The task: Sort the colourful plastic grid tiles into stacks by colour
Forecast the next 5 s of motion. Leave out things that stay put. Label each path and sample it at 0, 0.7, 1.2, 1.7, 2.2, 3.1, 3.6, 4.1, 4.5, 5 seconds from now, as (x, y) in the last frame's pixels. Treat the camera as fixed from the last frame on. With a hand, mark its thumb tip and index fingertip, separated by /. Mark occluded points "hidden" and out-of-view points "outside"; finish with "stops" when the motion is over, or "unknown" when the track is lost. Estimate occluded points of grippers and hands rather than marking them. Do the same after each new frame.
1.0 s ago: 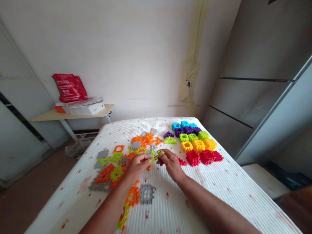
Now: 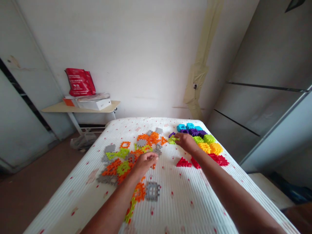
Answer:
lime green square frame tile: (145, 148) (145, 148) (145, 148) (145, 149) (145, 149) (153, 154) (152, 154) (155, 153) (163, 149) (190, 138)
left hand: (158, 158)/(158, 157) (157, 159)/(159, 160) (158, 160)/(159, 160) (137, 151)/(141, 149) (137, 154)/(141, 150) (150, 153)/(150, 152) (149, 152)/(148, 155) (153, 153)/(152, 156) (154, 152)/(154, 153) (152, 152)/(153, 153)
right hand: (176, 142)/(174, 139) (179, 140)/(177, 139) (178, 141)/(176, 139) (164, 145)/(161, 143) (146, 155)/(150, 150) (157, 148)/(154, 158) (153, 158)/(150, 149) (157, 159)/(154, 151) (165, 154)/(163, 145) (192, 139)/(190, 135)

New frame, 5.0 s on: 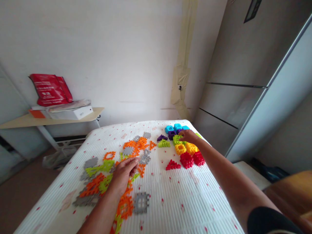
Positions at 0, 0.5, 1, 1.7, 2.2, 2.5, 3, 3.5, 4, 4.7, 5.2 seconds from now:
lime green triangular tile: (107, 165) (107, 165) hidden hidden hidden (116, 152) (119, 151) (125, 148) (135, 173) (140, 169) (163, 141)
left hand: (138, 160)/(140, 160) (138, 159)/(139, 160) (118, 156)/(120, 155) (121, 160)/(124, 160) (118, 157)/(119, 159) (113, 154)/(114, 156) (120, 154)/(119, 150) (122, 153)/(124, 146) (130, 181)/(134, 168) (136, 180)/(135, 164) (131, 178)/(131, 163)

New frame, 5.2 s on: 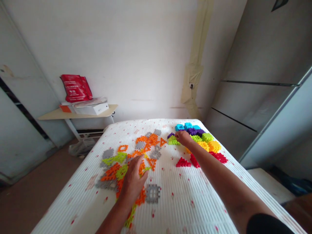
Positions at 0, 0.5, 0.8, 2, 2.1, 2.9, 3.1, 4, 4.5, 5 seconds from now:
lime green triangular tile: (116, 159) (116, 159) (116, 159) (123, 158) (123, 158) (147, 169) (147, 169) (173, 137) (173, 139) (174, 140)
left hand: (144, 170)/(144, 156) (144, 170)/(144, 156) (143, 170)/(144, 156) (122, 161)/(124, 158) (121, 160)/(124, 158) (140, 169)/(135, 158) (143, 170)/(138, 159) (141, 168)/(136, 159) (141, 168)/(136, 159) (133, 167)/(133, 160)
right hand: (179, 138)/(176, 138) (179, 138)/(176, 139) (178, 138)/(176, 139) (161, 176)/(161, 180) (161, 175)/(161, 180) (152, 171)/(149, 168) (152, 172)/(149, 168) (176, 138)/(175, 137) (177, 139)/(175, 137) (175, 139)/(171, 137)

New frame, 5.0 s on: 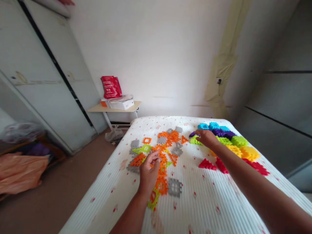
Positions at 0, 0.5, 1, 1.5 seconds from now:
lime green triangular tile: (138, 150) (137, 151) (137, 148) (146, 155)
left hand: (157, 159)/(157, 153) (138, 151)/(136, 147) (138, 150)/(135, 147) (149, 157)/(149, 157)
right hand: (197, 138)/(193, 135) (183, 176)/(183, 182) stops

